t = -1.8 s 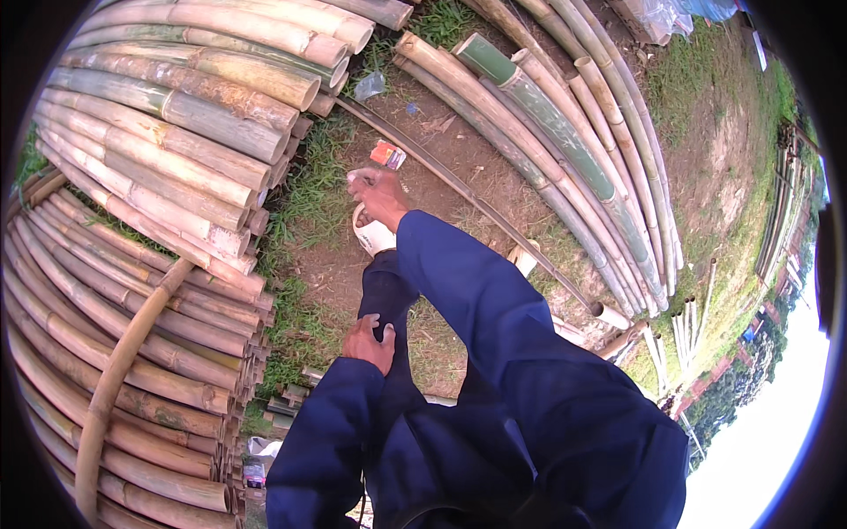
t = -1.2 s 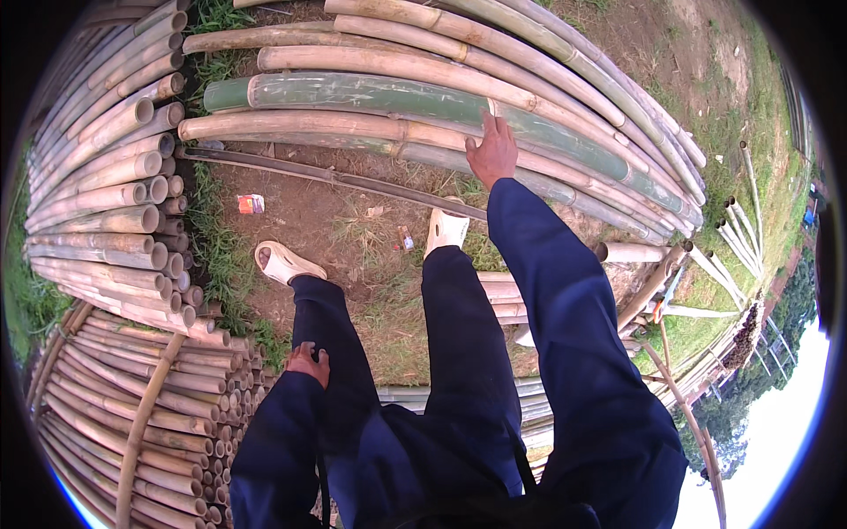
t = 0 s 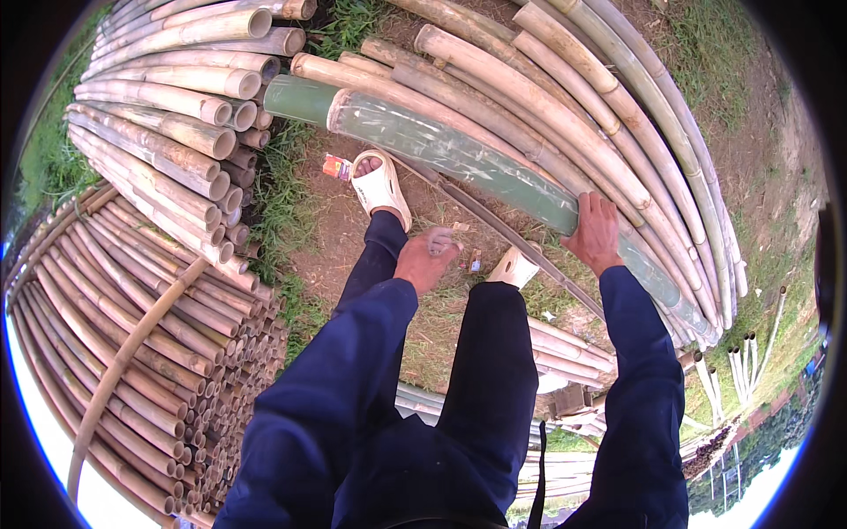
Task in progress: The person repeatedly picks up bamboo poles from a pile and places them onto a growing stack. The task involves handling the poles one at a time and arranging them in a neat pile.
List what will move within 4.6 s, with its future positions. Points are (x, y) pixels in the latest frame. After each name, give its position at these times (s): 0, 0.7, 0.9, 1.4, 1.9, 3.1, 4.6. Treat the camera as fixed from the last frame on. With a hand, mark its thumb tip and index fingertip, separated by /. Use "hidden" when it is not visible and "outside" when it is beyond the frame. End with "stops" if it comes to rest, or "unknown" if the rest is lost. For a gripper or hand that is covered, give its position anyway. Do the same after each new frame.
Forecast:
thick green bamboo pole: (510, 179) (284, 122) (255, 130) (437, 175) (504, 192) (318, 160) (128, 117)
left hand: (455, 247)/(448, 235) (358, 333)/(348, 309) (353, 322)/(342, 299) (372, 326)/(362, 313) (392, 336)/(382, 326) (389, 314)/(371, 302) (358, 315)/(348, 301)
right hand: (566, 236)/(580, 204) (263, 148)/(271, 106) (219, 146)/(224, 111) (565, 230)/(585, 213) (674, 275)/(686, 289) (655, 328)/(649, 327) (413, 152)/(413, 146)

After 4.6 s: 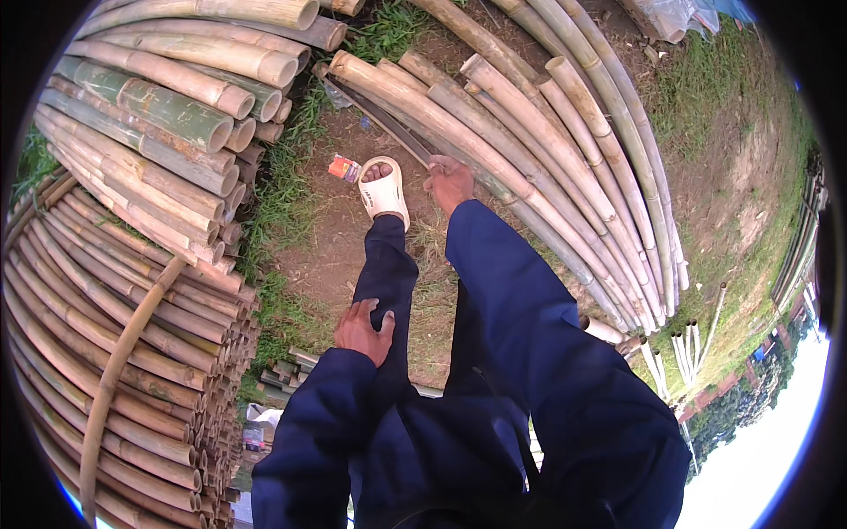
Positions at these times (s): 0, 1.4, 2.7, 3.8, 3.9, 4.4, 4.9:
pinkish tan bamboo pole: (569, 161) (486, 167) (505, 140) (402, 107) (391, 99) (279, 19) outside
left hand: (389, 316)/(375, 303) (401, 315)/(384, 304) (408, 324)/(397, 317) (427, 324)/(405, 313) (425, 322)/(403, 311) (417, 312)/(393, 299) (397, 303)/(382, 291)
right hand: (433, 166)/(430, 159) (556, 230)/(567, 204) (635, 266)/(640, 270) (592, 257)/(592, 262) (577, 243)/(576, 249) (497, 155)/(498, 166) outside

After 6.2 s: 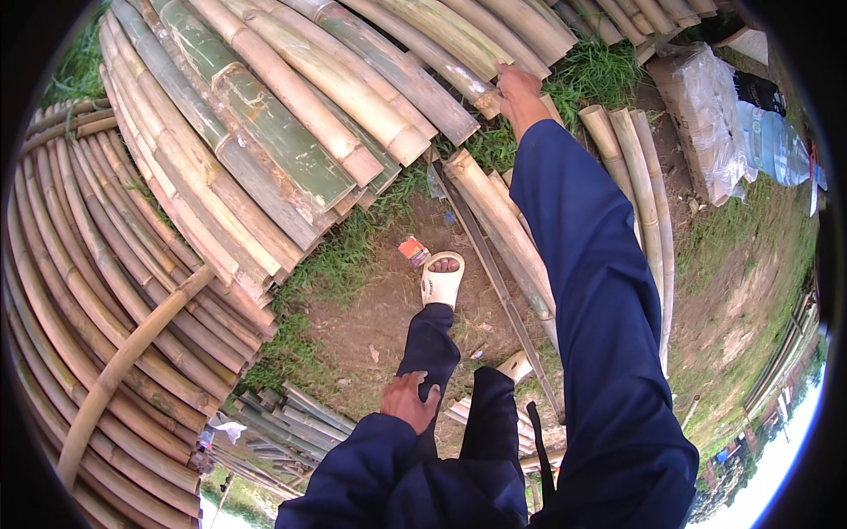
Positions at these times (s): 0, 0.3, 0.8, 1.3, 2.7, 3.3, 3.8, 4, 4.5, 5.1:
pinkish tan bamboo pole: (423, 16) outside stops
greyish pink bamboo pole: (565, 292) (565, 292) (565, 292) (565, 292) (496, 201) (545, 278) (550, 280) (535, 265) (547, 268) (314, 30)
left hand: (434, 389)/(423, 374) (436, 389)/(424, 374) (429, 395)/(419, 381) (436, 406)/(426, 395) (428, 405)/(416, 390) (432, 402)/(422, 392) (442, 418)/(434, 405) (444, 428)/(440, 413) (443, 419)/(427, 399) (439, 402)/(418, 380)
right hand: (494, 60)/(505, 73) (515, 80)/(514, 88) (557, 301)/(562, 292) (567, 345)/(587, 336) (410, 207)/(445, 164) (591, 393)/(594, 392) (606, 385)/(602, 383) (604, 385)/(601, 383) (602, 352)/(601, 356) (483, 177)/(481, 179)

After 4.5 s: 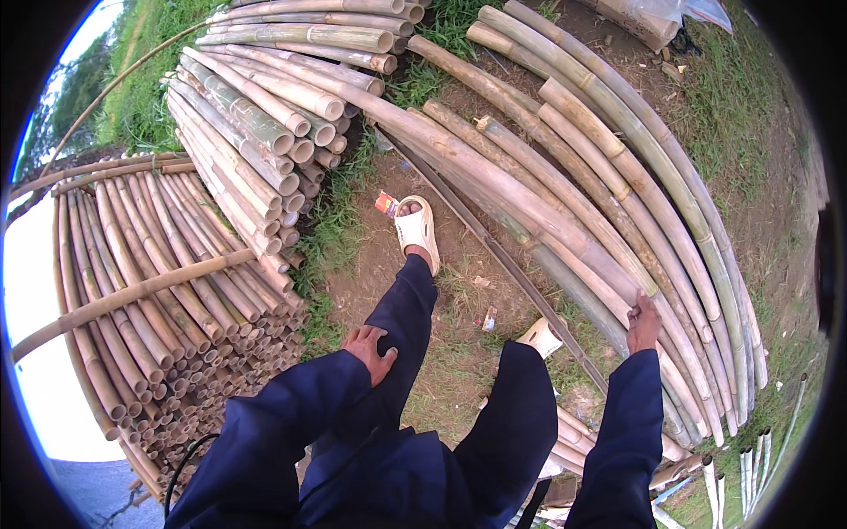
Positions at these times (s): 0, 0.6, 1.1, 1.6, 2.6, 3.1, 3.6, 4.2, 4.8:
greyish pink bamboo pole: (443, 145) (261, 67) (283, 63) (279, 55) stops
pale yellowish bamboo pole: (556, 247) (556, 247) (556, 247) (556, 247) (445, 173) (384, 117) (472, 170) (456, 161) (419, 126)
left hand: (392, 354)/(381, 332) (368, 312)/(361, 298) (354, 300)/(351, 287) (347, 300)/(344, 287) (368, 326)/(362, 309) (359, 320)/(354, 306) (365, 333)/(361, 318) (389, 355)/(377, 336) (387, 339)/(373, 321)
right hand: (639, 292)/(640, 298) (390, 110)/(394, 115) (367, 96)/(370, 101) (386, 128)/(399, 126) (523, 247)/(534, 218) (273, 120)/(289, 80) (606, 322)/(626, 319) (654, 347)/(657, 351) (649, 301)/(645, 301)

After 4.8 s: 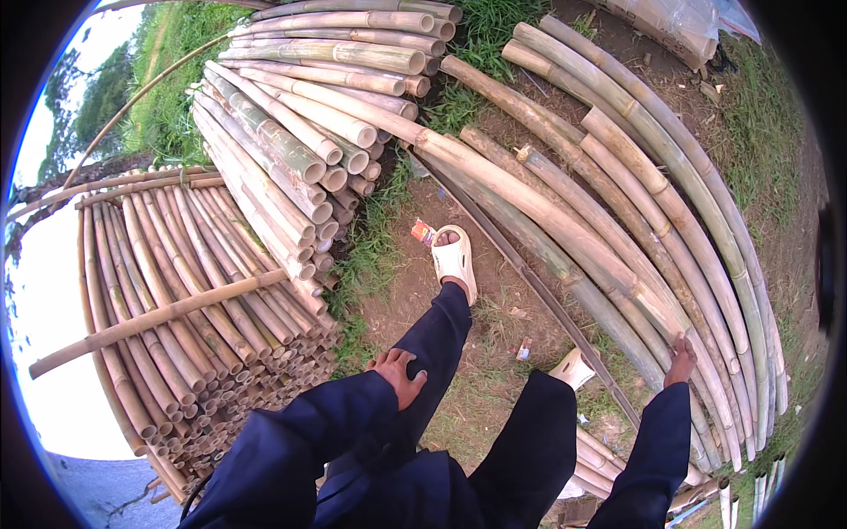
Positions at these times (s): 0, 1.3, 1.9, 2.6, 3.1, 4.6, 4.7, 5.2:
pale yellowish bamboo pole: (457, 156) (301, 90) (320, 97) (315, 90) (315, 90) hidden hidden hidden
grey-green bamboo pole: (562, 264) (562, 264) (562, 264) (562, 264) (562, 264) (456, 166) (421, 153) (473, 203)
left hand: (424, 377)/(410, 356) (416, 356)/(407, 340) (398, 352)/(392, 336) (389, 343)/(385, 327) (394, 363)/(391, 341) (408, 365)/(400, 346) (400, 363)/(393, 344) (398, 367)/(391, 347)
right hand: (680, 335)/(677, 334) (412, 146)/(423, 158) (402, 127)/(416, 135) (415, 122)/(427, 127) (585, 263)/(604, 253) (472, 209)/(484, 176) (413, 169)/(427, 134) (509, 288)/(517, 273)

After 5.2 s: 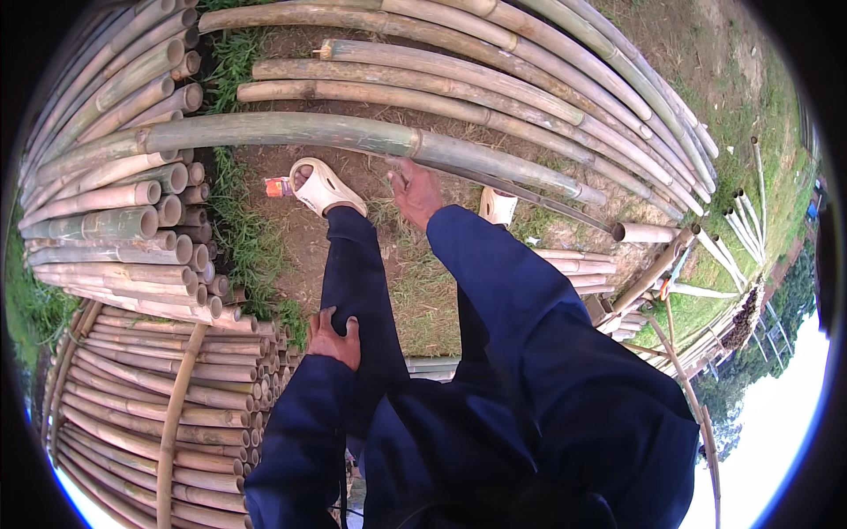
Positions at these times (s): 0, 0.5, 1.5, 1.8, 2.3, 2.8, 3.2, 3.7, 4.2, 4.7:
grey-green bamboo pole: (304, 128) (382, 143) (349, 152) (274, 119) (150, 142) (98, 164) (86, 166) stops
pale bamboo pole with chipped end: (523, 93) (523, 93) (523, 93) (523, 93) (523, 93) (523, 93) (523, 93) (513, 95) (467, 95) (446, 136)
left hand: (351, 322)/(331, 309) (375, 321)/(356, 309) (402, 321)/(375, 310) (388, 305)/(359, 300) (360, 305)/(341, 296) (330, 300)/(319, 292) (319, 299)/(309, 290) (347, 317)/(331, 303) (370, 319)/(348, 308) (361, 311)/(341, 302)
right hand: (391, 179)/(389, 160) (582, 216)/(588, 215) (615, 219)/(611, 222) (605, 183)/(607, 177) (421, 109)/(420, 117) (170, 122)/(178, 130) (259, 107)/(268, 108) (476, 93)/(480, 63) (488, 101)/(482, 79) (408, 159)/(401, 124)

